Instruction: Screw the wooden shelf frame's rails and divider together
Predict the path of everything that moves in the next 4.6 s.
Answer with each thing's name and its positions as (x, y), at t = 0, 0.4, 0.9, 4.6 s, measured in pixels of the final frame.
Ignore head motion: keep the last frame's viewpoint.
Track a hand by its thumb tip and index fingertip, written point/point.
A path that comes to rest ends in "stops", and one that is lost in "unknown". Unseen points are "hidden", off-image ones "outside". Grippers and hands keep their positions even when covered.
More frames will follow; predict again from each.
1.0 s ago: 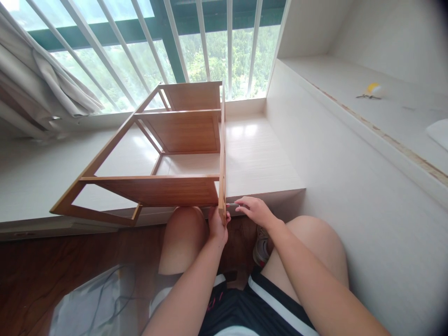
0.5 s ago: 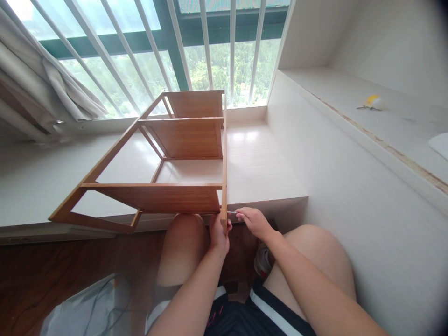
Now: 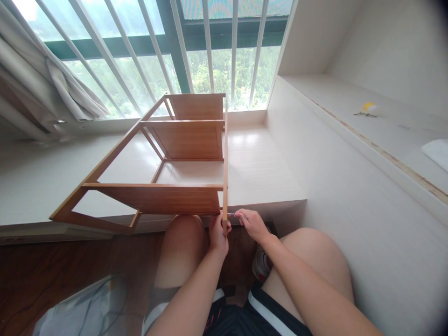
wooden shelf frame: (174, 159) (171, 161) (171, 162) (149, 143)
left hand: (224, 213)/(223, 212) (223, 213)/(222, 212) (223, 214)/(223, 214) (210, 217)/(215, 218)
right hand: (237, 214)/(236, 219) (238, 214)/(237, 222) (236, 215)/(234, 219) (347, 115)/(343, 108)

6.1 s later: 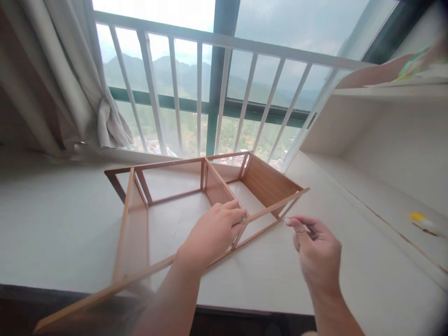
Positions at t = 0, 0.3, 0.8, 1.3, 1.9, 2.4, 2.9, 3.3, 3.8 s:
wooden shelf frame: (199, 207) (212, 202) (219, 204) stops
metal hex key: (302, 231) (269, 236) (266, 233) (263, 229) (259, 235) (260, 235) (253, 226) stops
small metal screw: (287, 219) (252, 224) stops
right hand: (294, 225)/(292, 221) (254, 232)/(254, 231) (251, 229)/(252, 228) (250, 224)/(251, 228) (252, 222)/(247, 237) (254, 225)/(252, 235) (262, 225)/(250, 237) (251, 228)/(250, 241) (254, 228)/(248, 241)

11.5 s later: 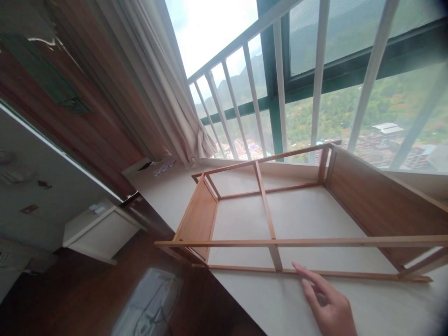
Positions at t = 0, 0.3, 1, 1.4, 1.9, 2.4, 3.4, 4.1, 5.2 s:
wooden shelf frame: (270, 217) (270, 217) (267, 212) (267, 208) stops
metal hex key: (305, 277) (304, 275) (306, 269) (298, 273) (304, 257) (287, 263) (284, 249) (286, 267) (285, 254)
right hand: (304, 286)/(296, 271) (302, 278)/(300, 272) (306, 274)/(306, 269) (296, 275)/(298, 276) (304, 276)/(298, 254) (291, 270)/(303, 284) (286, 260)/(289, 257) (286, 271)/(295, 279) (290, 260)/(302, 272)

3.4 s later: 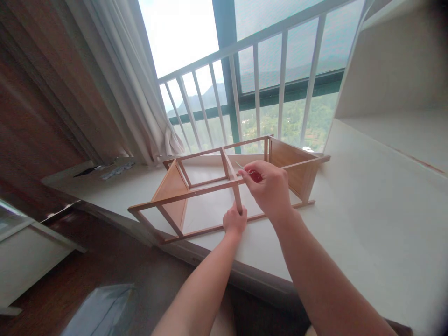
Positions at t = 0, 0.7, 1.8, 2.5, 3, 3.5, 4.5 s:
metal hex key: (241, 168) (244, 193) (243, 189) (241, 188) (243, 191) (244, 190) (241, 188)
right hand: (242, 171)/(244, 174) (244, 193)/(249, 199) (246, 190)/(253, 198) (243, 191)/(240, 192) (244, 194)/(242, 192) (244, 191)/(244, 193) (242, 185)/(240, 204)

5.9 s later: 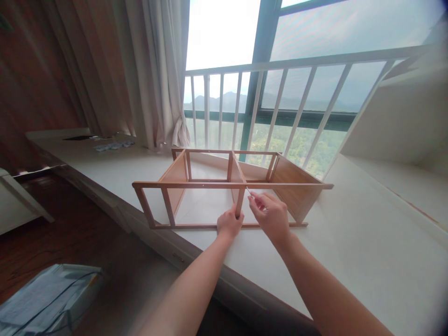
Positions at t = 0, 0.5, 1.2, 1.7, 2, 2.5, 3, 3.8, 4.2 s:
right hand: (252, 200)/(249, 196) (251, 194)/(254, 206) (249, 197)/(250, 208) (250, 198)/(247, 211) (251, 193)/(240, 205) (243, 202)/(247, 215) (250, 200)/(255, 211) (248, 194)/(245, 203) (250, 192)/(248, 203)

